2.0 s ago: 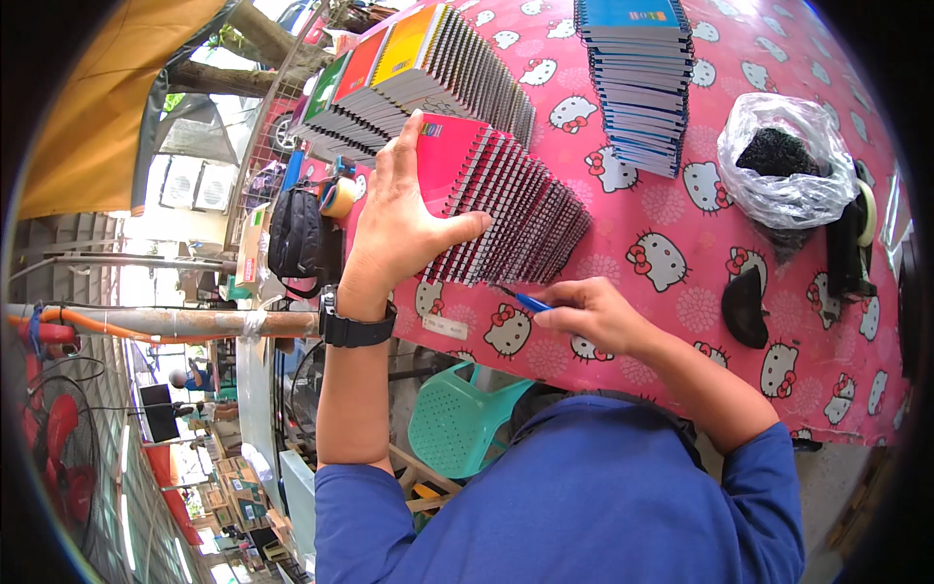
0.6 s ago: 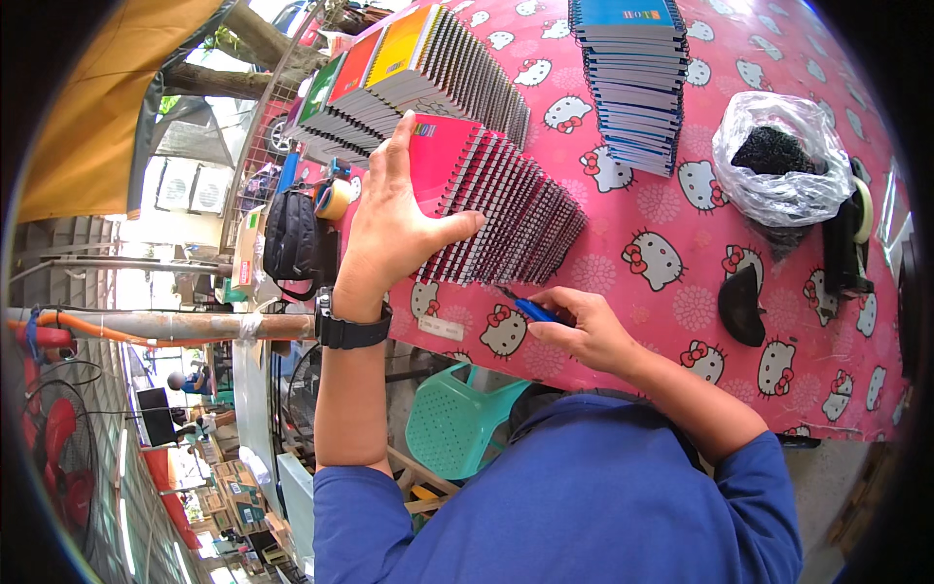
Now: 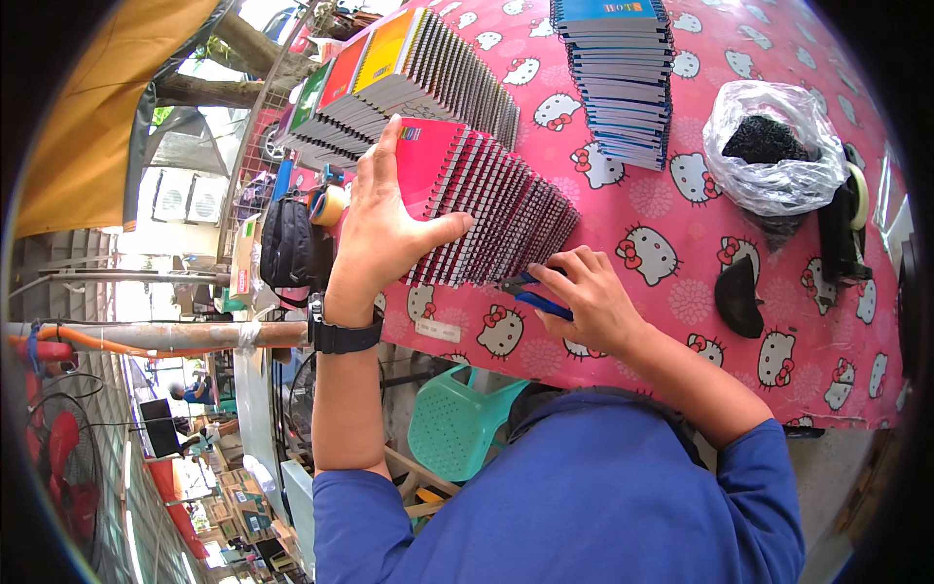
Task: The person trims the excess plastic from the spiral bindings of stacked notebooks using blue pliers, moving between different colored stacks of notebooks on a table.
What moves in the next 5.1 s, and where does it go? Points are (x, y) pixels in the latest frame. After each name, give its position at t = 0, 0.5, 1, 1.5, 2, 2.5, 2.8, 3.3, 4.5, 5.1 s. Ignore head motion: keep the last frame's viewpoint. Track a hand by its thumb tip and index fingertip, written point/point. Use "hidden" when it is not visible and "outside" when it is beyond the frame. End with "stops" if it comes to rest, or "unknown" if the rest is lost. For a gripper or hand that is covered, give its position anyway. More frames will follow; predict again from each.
blue-handled pliers: (531, 291) (532, 294) (535, 296) (541, 294) (549, 286) stops
right hand: (548, 312)/(536, 269) (545, 316)/(539, 271) (553, 311)/(543, 276) (552, 316)/(545, 285) (566, 306)/(551, 264) (567, 308)/(553, 263) (560, 312)/(552, 281) (560, 309)/(551, 269) (563, 315)/(554, 276) (565, 314)/(554, 276)

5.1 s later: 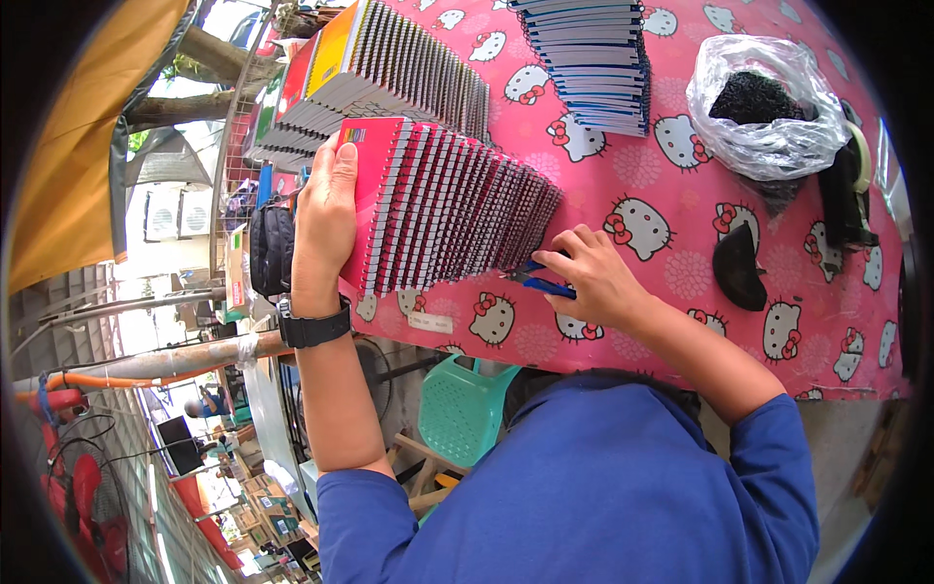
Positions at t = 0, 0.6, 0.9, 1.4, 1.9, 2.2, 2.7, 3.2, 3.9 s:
right hand: (556, 296)/(540, 258) (554, 294)/(543, 257) (554, 300)/(547, 275) (557, 289)/(549, 257) (560, 291)/(550, 254) (561, 289)/(560, 274) (555, 288)/(552, 271) (564, 291)/(558, 261) (562, 285)/(566, 266)

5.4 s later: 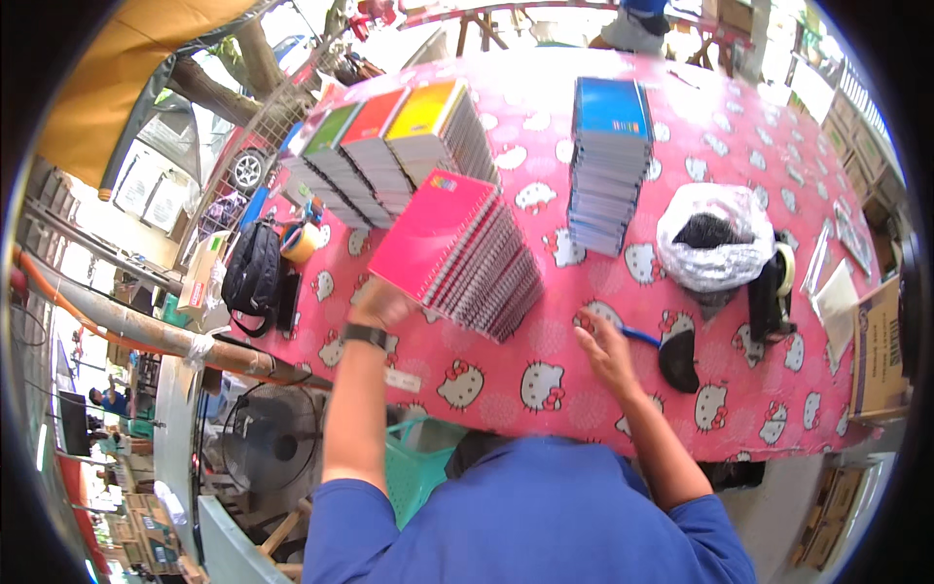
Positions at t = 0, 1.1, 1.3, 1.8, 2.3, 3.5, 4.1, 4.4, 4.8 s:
stack of pink spiral notebooks: (460, 251) (497, 281) (507, 288) (486, 259) (503, 265) (463, 253) (443, 256) (434, 258) (439, 262)
left hand: (386, 246)/(423, 240) (412, 282)/(435, 272) (454, 280)/(469, 282) (457, 337)/(460, 329) (464, 320)/(472, 298) (441, 325)/(446, 307) (339, 254)/(374, 216) (334, 262)/(376, 228) (352, 250)/(385, 228)
right hand: (572, 333)/(580, 308) (566, 295)/(550, 305) (555, 317)/(536, 316) (514, 266)/(506, 260) (545, 282)/(525, 289) (527, 302)/(524, 279) (500, 173)/(480, 166) (477, 183)/(464, 183) (479, 192)/(472, 185)

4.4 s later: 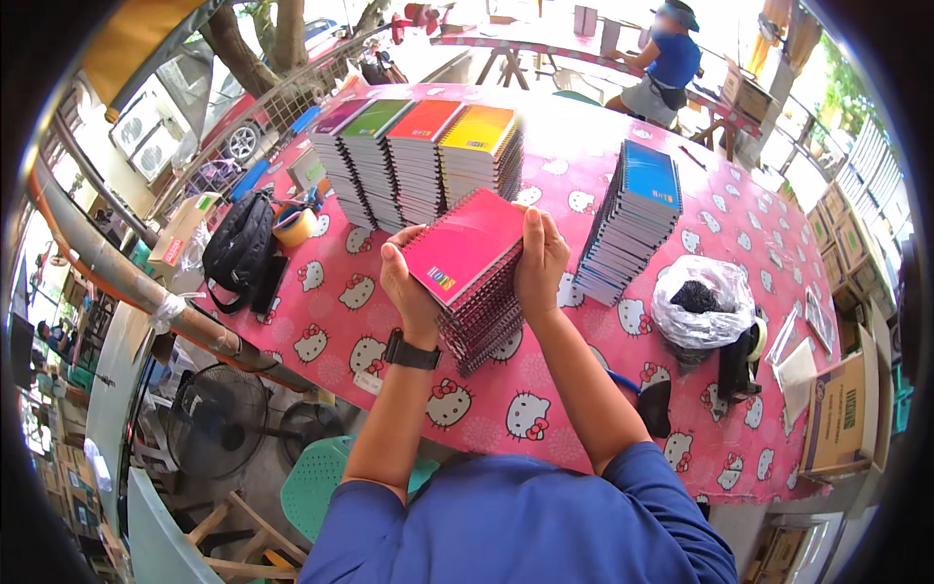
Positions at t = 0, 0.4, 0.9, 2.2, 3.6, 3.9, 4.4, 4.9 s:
blue-handled pliers: (620, 381) (620, 381) (620, 381) (585, 394) (520, 334) (509, 336) stops
left hand: (374, 248)/(416, 229) (396, 242)/(430, 230) (393, 246)/(413, 227) (462, 355)/(457, 328) (469, 332)/(450, 324) (465, 337)/(458, 322) stops
right hand: (534, 213)/(516, 210) (532, 222)/(524, 214) (453, 266)/(469, 213) (593, 418)/(580, 397) (526, 355)/(538, 322) (523, 345)/(532, 313) (520, 352)/(528, 322) (522, 358)/(529, 326)

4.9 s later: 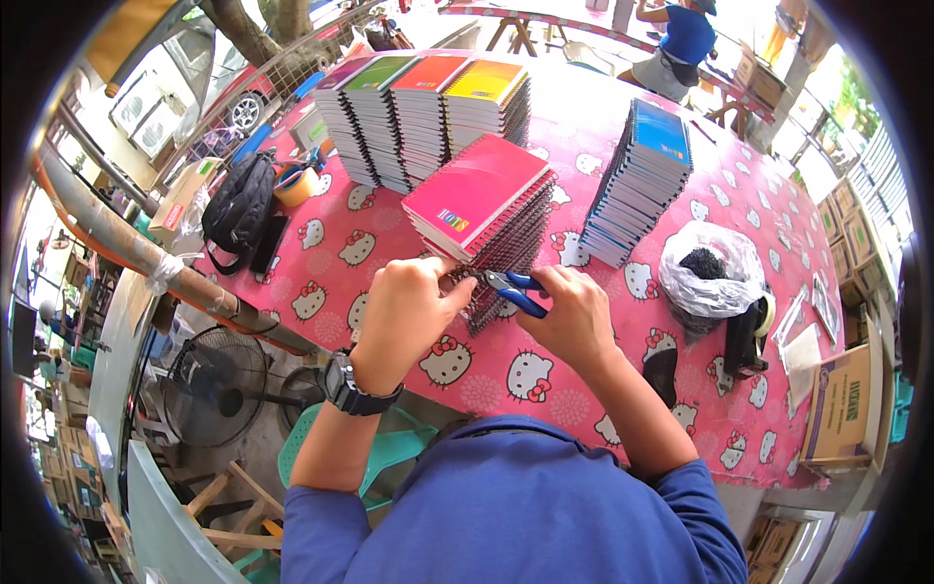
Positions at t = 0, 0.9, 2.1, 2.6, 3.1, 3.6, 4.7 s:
blue-handled pliers: (512, 286) (520, 290) (513, 297) (514, 299) (514, 303) (515, 308) (516, 315)
left hand: (465, 284)/(456, 268) (470, 286)/(460, 266) (470, 292)/(464, 276) (479, 296)/(467, 283) (473, 296)/(463, 287) (475, 305)/(461, 291) (473, 310)/(455, 303)
right hand: (525, 309)/(533, 276) (530, 314)/(541, 274) (524, 317)/(534, 289) (523, 322)/(534, 291) (522, 322)/(533, 297) (522, 325)/(533, 302) (526, 331)/(536, 296)

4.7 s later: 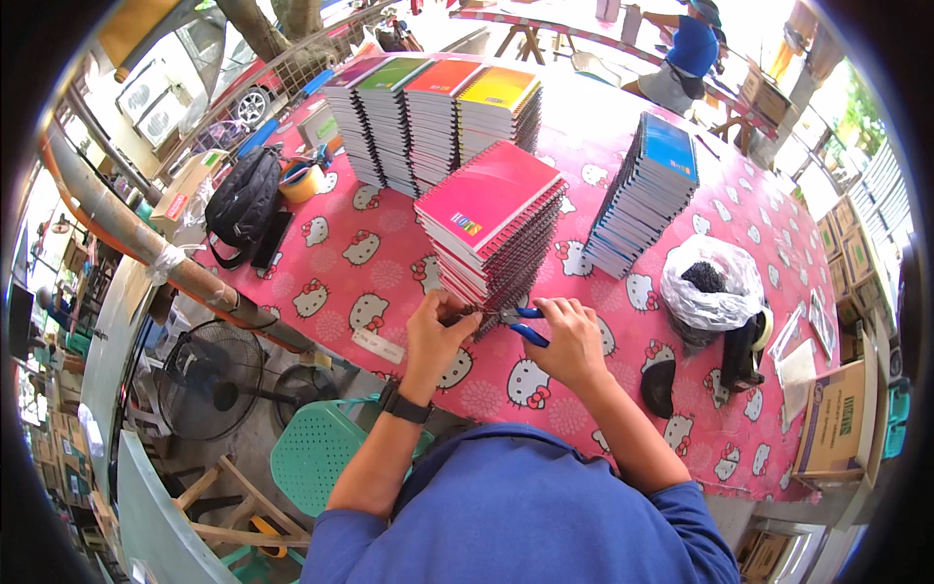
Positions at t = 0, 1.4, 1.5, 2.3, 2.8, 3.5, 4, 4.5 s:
blue-handled pliers: (520, 321) (516, 328) (514, 328) (522, 333) (514, 331) (515, 336) (510, 337) (508, 338)
right hand: (529, 338)/(540, 303) (523, 338)/(533, 319) (522, 338)/(532, 318) (523, 351)/(533, 333) (522, 343)/(531, 319) (521, 347)/(529, 321) (512, 353)/(524, 334) (512, 352)/(524, 332)

